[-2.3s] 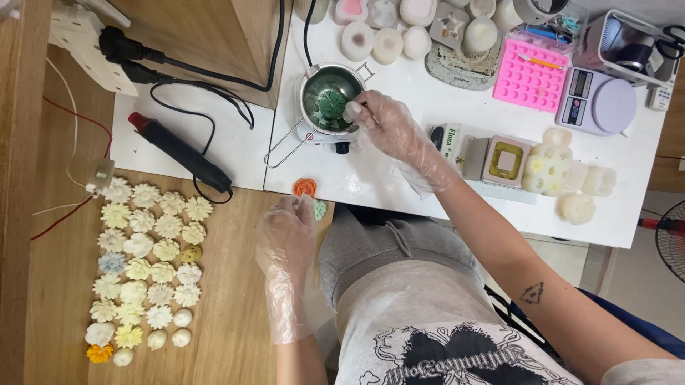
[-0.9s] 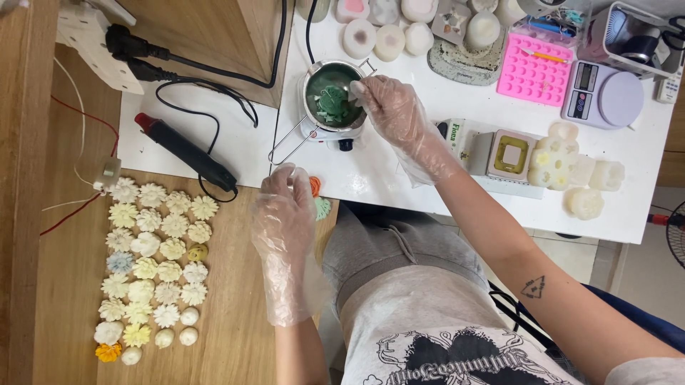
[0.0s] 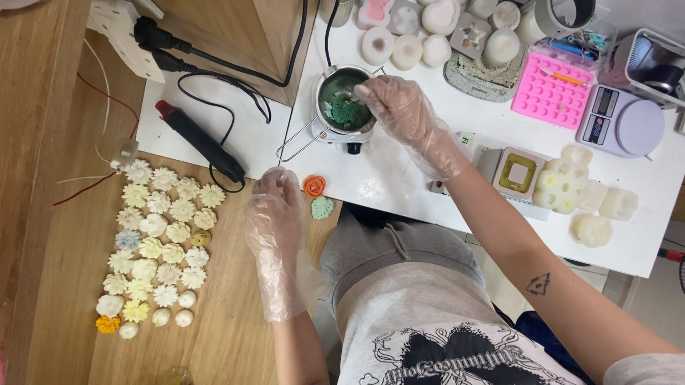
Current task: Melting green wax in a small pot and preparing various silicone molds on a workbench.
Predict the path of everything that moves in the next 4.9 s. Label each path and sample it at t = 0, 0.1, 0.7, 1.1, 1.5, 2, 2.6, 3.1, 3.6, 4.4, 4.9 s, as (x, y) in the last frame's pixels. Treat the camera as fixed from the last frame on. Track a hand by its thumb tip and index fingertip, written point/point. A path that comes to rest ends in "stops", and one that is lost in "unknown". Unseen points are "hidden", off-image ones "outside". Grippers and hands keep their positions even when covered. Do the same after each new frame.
left hand: (290, 176)/(281, 171) (289, 176)/(282, 172) (295, 178)/(289, 176) (300, 178)/(290, 177) (302, 180)/(291, 178) (303, 182)/(293, 179) (295, 154)/(273, 129) (306, 152)/(291, 128) stops
right hand: (360, 88)/(367, 92) (357, 97)/(360, 95) (361, 98)/(360, 96) (365, 98)/(366, 98) (362, 99)/(361, 96) (367, 95)/(366, 102) (368, 91)/(363, 90) (364, 97)/(361, 100) (360, 99)/(358, 101) (371, 94)/(369, 96) (383, 68)/(378, 83)

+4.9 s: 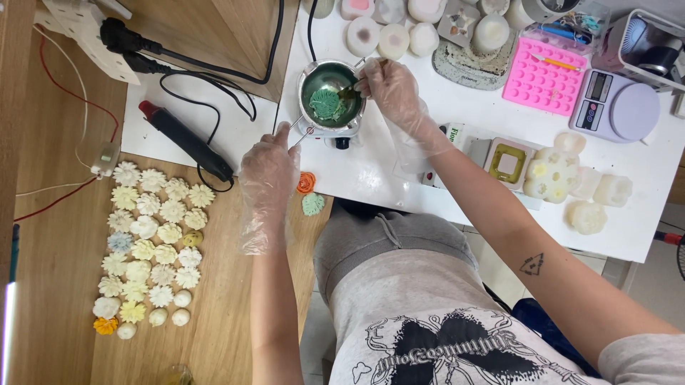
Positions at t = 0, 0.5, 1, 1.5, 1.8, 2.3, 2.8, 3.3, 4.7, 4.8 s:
small metal spoon: (351, 92) (355, 94) (346, 99) (341, 95) (337, 91) (342, 96) (343, 102) (347, 88) (358, 85) (365, 79)
green wax flower chunk: (324, 104) (330, 102) (328, 91) (331, 102) (336, 105) (334, 100) (330, 99) (327, 103) (346, 104) (347, 103)
right hand: (368, 61)/(365, 76) (365, 75)/(360, 87) (375, 68)/(368, 81) (355, 74)/(351, 85) (352, 81)/(350, 84) (345, 79)/(351, 93) (339, 85)/(344, 98) (357, 75)/(353, 83) (361, 74)/(358, 83) (371, 72)/(363, 72)

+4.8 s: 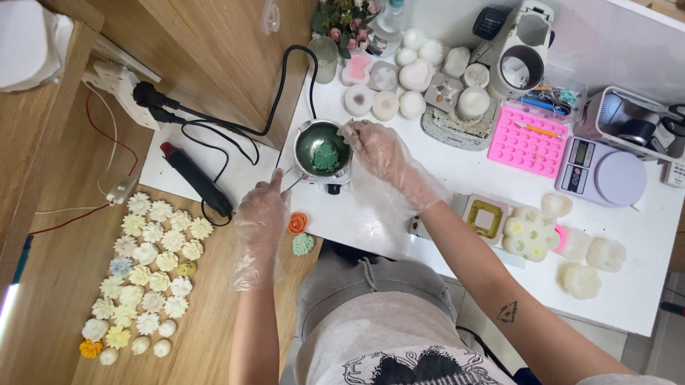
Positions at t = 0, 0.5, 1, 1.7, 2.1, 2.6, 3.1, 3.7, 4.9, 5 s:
small metal spoon: (344, 138) (350, 148) (369, 153) stops
square silicone mold with olive wax: (484, 219) (484, 219) (484, 219) (484, 219) (484, 219) (484, 219) (484, 219) (484, 219) (472, 239) (472, 239)
left hand: (288, 194)/(276, 174) (290, 200)/(275, 179) (279, 235)/(264, 221) (373, 235)/(374, 215) (393, 256)/(395, 254) (405, 260)/(407, 248) (415, 249)/(415, 251) (428, 241)/(423, 239) (435, 226)/(426, 232) (435, 225)/(427, 231)
right hand: (352, 132)/(347, 131) (363, 146)/(365, 129) (392, 173)/(391, 154) (424, 268)/(419, 252) (438, 303)/(433, 294) (497, 309)/(484, 297) (532, 225)/(527, 219) (481, 221)/(472, 211) (482, 230)/(473, 222) (480, 232)/(472, 222)

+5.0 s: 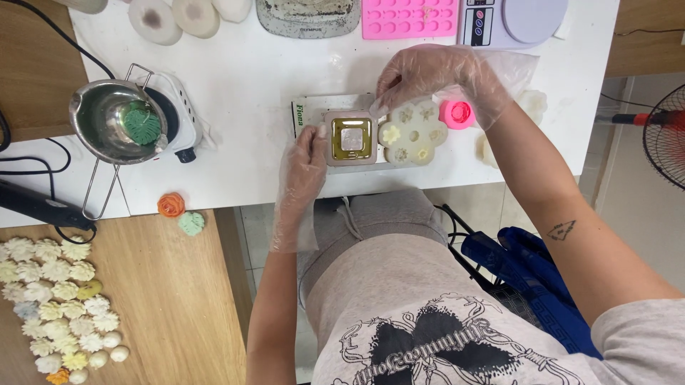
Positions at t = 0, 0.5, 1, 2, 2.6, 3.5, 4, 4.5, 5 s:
square silicone mold with olive wax: (351, 138) (352, 139) (351, 140) (345, 141) (340, 136) (338, 130) stops
left hand: (322, 130)/(322, 138) (326, 131)/(326, 143) (324, 132)/(327, 143) (319, 138)/(323, 145) (313, 137)/(319, 141) (311, 136)/(317, 137) (313, 138)/(311, 129) (316, 133)/(324, 131) (315, 130)/(323, 134)
right hand: (388, 110)/(380, 100) (386, 113)/(379, 104) (386, 114)/(377, 104) (370, 111)/(372, 103) (364, 102)/(362, 94) (364, 116)/(367, 110) (367, 117)/(370, 114) stops

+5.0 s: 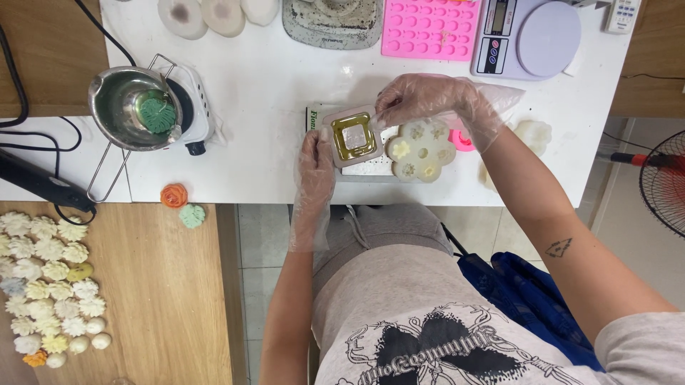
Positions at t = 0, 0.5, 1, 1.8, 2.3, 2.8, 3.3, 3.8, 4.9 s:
square silicone mold with olive wax: (354, 137) (352, 135) (351, 132) (347, 121) (317, 83) (289, 65) stops
left hand: (325, 135)/(331, 140) (323, 134)/(329, 138) (324, 133)/(330, 133) (319, 121)/(327, 129) (295, 87)/(303, 101) (274, 76)/(279, 87) (275, 80)/(281, 89) (275, 82)/(278, 86) (274, 94)/(274, 96)
right hand: (379, 127)/(380, 126) (379, 125)/(379, 125) (380, 124)/(380, 124) (380, 114)/(378, 114) (357, 84)/(356, 84) (328, 74)/(330, 77) (323, 83)/(326, 86) (323, 85)/(322, 84) (330, 89)/(329, 90)

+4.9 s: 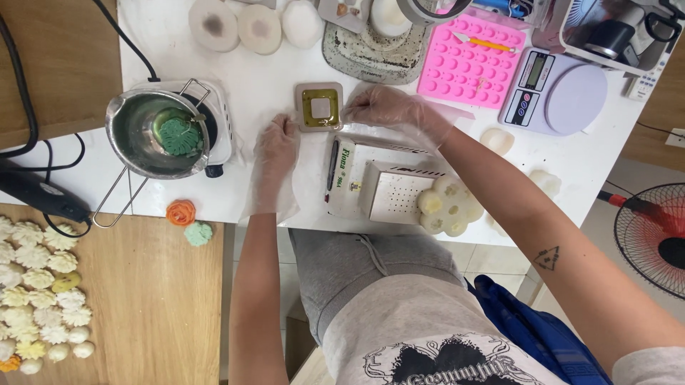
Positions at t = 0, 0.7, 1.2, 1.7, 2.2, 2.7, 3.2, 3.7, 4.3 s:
square silicone mold with olive wax: (319, 107) (318, 104) (312, 93) stops
yellow craft knife: (486, 43) (486, 43) (486, 43) (486, 43) (486, 43) (486, 43) (486, 43) (472, 56) (526, 93)
left hand: (290, 119)/(288, 119) (302, 120)/(304, 121) (293, 110)/(299, 113) (281, 102)/(284, 109) (279, 196)/(405, 180) (349, 242)/(374, 208) (343, 238)/(342, 215) (322, 268)/(320, 256) (315, 212)/(322, 202)
right hand: (349, 120)/(346, 119) (349, 109)/(346, 110) (342, 100)/(342, 102) (337, 95)/(340, 101) (446, 161)/(410, 150) (451, 226)/(427, 217) (496, 76)/(498, 65) (477, 51)/(479, 49) (489, 97)/(500, 88)

